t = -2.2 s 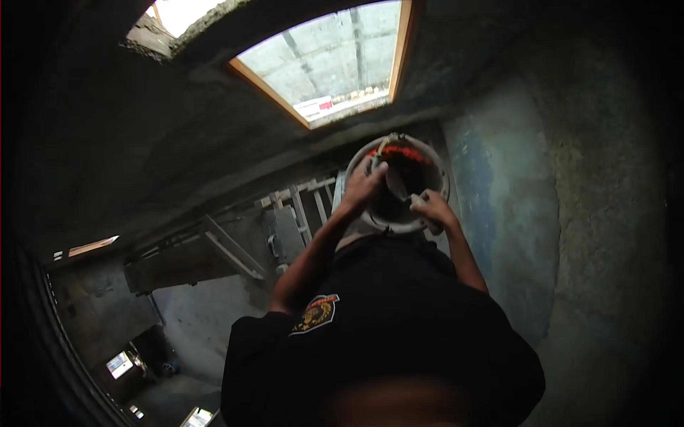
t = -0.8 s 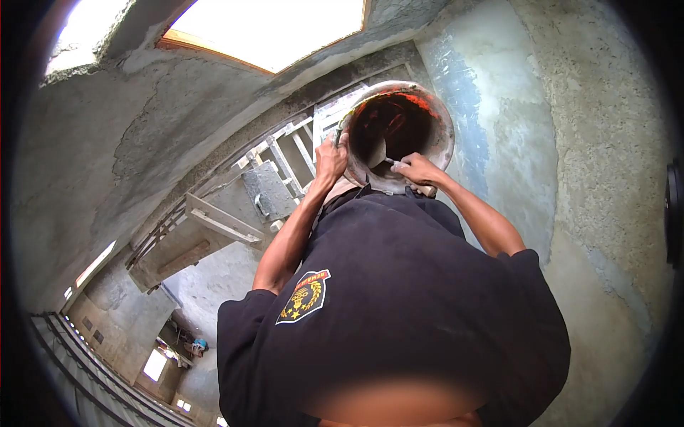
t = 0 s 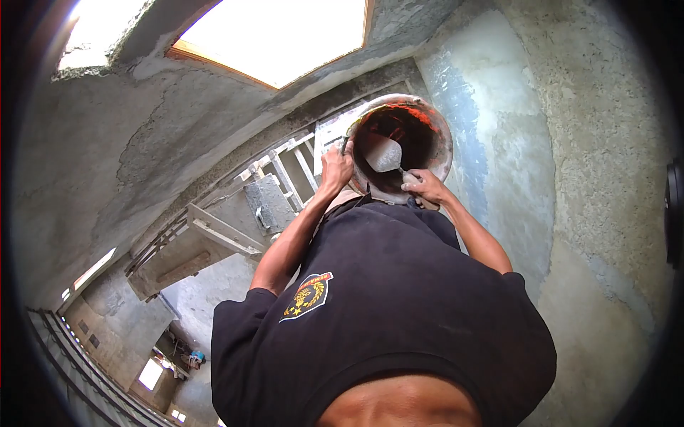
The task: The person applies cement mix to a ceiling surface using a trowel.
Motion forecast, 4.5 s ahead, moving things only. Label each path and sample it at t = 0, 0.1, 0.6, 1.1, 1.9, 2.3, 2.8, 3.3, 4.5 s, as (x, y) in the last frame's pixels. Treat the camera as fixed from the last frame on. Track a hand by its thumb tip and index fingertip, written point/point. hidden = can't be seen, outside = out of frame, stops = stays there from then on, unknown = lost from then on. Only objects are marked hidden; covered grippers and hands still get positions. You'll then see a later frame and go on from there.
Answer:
cement-coated orange bucket: (398, 147) (397, 146) (392, 145) (361, 137) (169, 212) (138, 269) (144, 255) (170, 245) (177, 230)
metal trowel with wooden handle: (391, 161) (395, 160) (418, 158) (389, 84) hidden hidden hidden hidden hidden
left hand: (350, 143)/(348, 140) (349, 141)/(347, 138) (343, 144)/(336, 147) (329, 116)/(330, 121) (146, 192)/(160, 190) (114, 253)/(124, 251) (120, 241)/(131, 244) (141, 231)/(138, 213) (152, 204)/(171, 198)
right hand: (404, 188)/(406, 183) (409, 188)/(408, 183) (425, 184)/(431, 176) (411, 125)/(420, 111) unknown

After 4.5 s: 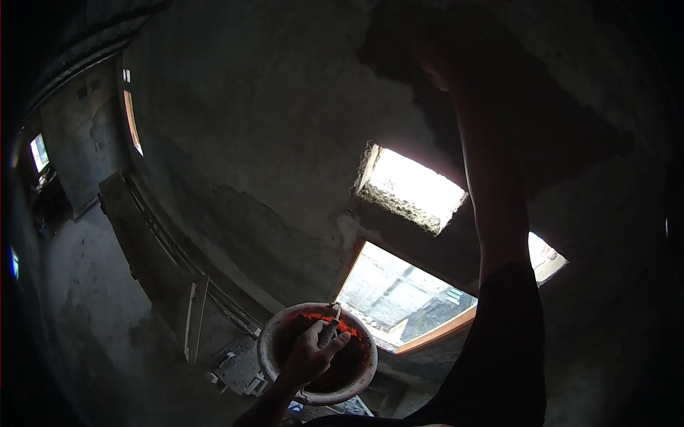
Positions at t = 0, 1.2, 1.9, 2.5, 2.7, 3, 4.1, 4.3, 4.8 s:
cement-coated orange bucket: (317, 353) (306, 360) (321, 365) (363, 393) (382, 405) (398, 418) outside stops
metal trowel with wooden handle: (422, 43) (372, 60) (477, 86) (422, 408) (392, 426) outside outside outside (391, 426)
left hand: (345, 334)/(337, 339) (338, 345)/(329, 345) (353, 351)/(345, 349) (397, 379)/(389, 382) (407, 393)/(400, 397) (412, 407)/(405, 403) (370, 412)/(365, 401) stops
right hand: (416, 44)/(423, 49) (367, 74)/(375, 72) (476, 98)/(476, 109) outside/(434, 423) outside outside outside outside outside

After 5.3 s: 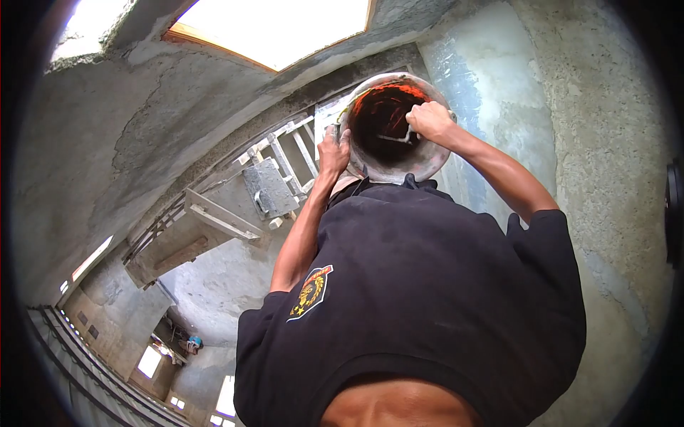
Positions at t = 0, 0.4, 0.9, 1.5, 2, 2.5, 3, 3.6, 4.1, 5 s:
metal trowel with wooden handle: (404, 138) (376, 147) (400, 131) (398, 124) (394, 147) (403, 136) (402, 132) (401, 148) (409, 145) (417, 149)
right hand: (417, 126)/(419, 126) (394, 147)/(397, 146) (416, 130)/(419, 131) (414, 119)/(417, 122) (410, 139)/(415, 139) (420, 136)/(423, 137) (419, 133)/(423, 134) (417, 139)/(422, 145) (422, 142)/(427, 147) (436, 142)/(438, 141)

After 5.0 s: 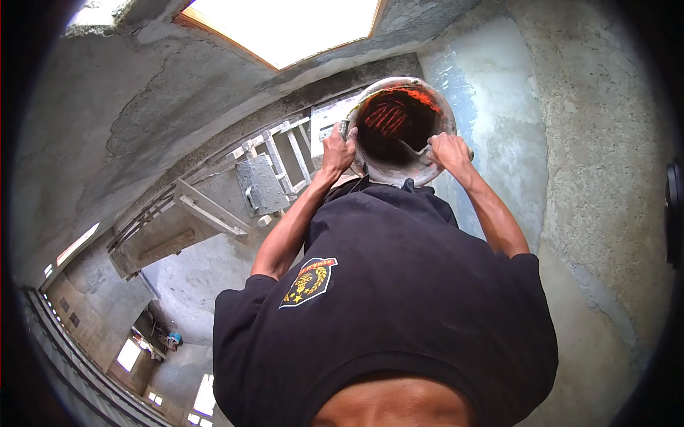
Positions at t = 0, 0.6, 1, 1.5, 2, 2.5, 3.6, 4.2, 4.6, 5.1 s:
cement-coated orange bucket: (401, 132) (406, 132) (402, 130) (401, 131) (399, 129) (399, 130) (389, 127) (250, 135) (193, 172) (234, 179)
metal trowel with wooden handle: (414, 153) (404, 159) (404, 156) (400, 158) (397, 163) (403, 155) (425, 105) hidden hidden hidden
left hand: (355, 129)/(346, 124) (361, 124)/(352, 121) (357, 123)/(347, 120) (353, 126)/(345, 119) (353, 126)/(345, 124) (352, 125)/(343, 128) (345, 116)/(338, 108) (278, 108)/(284, 116) (197, 152)/(211, 160) (223, 153)/(235, 157)
right hand: (433, 147)/(435, 146) (423, 160)/(422, 146) (429, 163)/(427, 147) (427, 166)/(431, 152) (425, 166)/(428, 155) (430, 166)/(429, 155) (436, 141)/(443, 128) outside unknown

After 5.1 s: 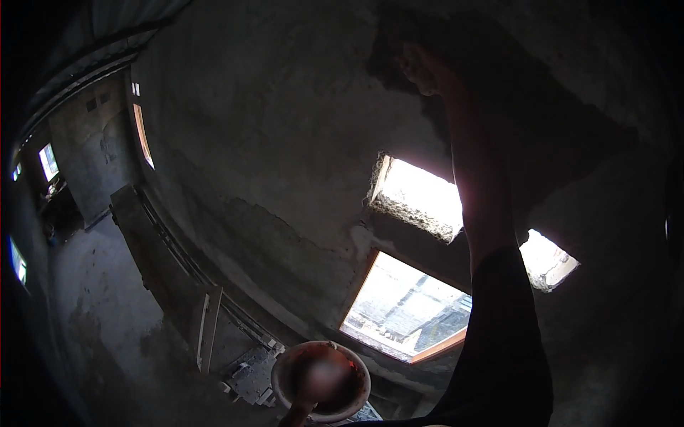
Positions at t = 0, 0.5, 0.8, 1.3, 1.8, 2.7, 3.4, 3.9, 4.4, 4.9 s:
cement-coated orange bucket: (322, 381) (334, 370) (324, 377) (320, 384) (320, 379) (318, 383) (310, 385) (314, 388) (322, 386) (321, 393)
metal trowel with wooden handle: (402, 45) (408, 45) (413, 52) (414, 84) (401, 50) (409, 48) (421, 81) (417, 38) (447, 46) (427, 86)
left hand: (342, 367)/(334, 372) (351, 367)/(340, 375) (348, 370)/(338, 376) (344, 376)/(333, 382) (343, 374)/(333, 379) (339, 378)/(330, 385) (339, 381)/(329, 386) (340, 380)/(330, 385) (349, 384)/(338, 388) (348, 388)/(338, 390)
right hand: (407, 45)/(397, 53) (411, 44)/(402, 54) (415, 54)/(408, 64) (414, 102)/(412, 111) (402, 45)/(411, 48) (409, 53)/(414, 64) (412, 95)/(417, 101) (416, 47)/(421, 56) (449, 57)/(450, 65) (427, 92)/(436, 90)

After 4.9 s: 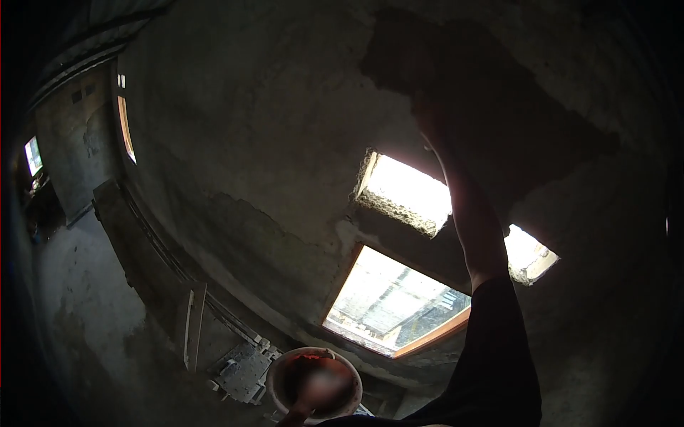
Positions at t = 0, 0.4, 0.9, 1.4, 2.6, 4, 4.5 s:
cement-coated orange bucket: (315, 385) (311, 379) (313, 380) (320, 385) (317, 382) (384, 398) (420, 417)
metal trowel with wooden handle: (418, 88) (388, 55) (420, 56) (436, 77) (424, 62) (400, 413) outside
left hand: (342, 379)/(332, 381) (337, 374)/(325, 374) (339, 374)/(330, 379) (345, 381)/(334, 385) (344, 380)/(331, 377) (403, 390)/(400, 394) (421, 408)/(417, 409)
right hand: (418, 93)/(426, 91) (394, 59)/(396, 68) (421, 61)/(425, 73) (436, 75)/(441, 77) (422, 69)/(424, 72) outside/(403, 426) outside

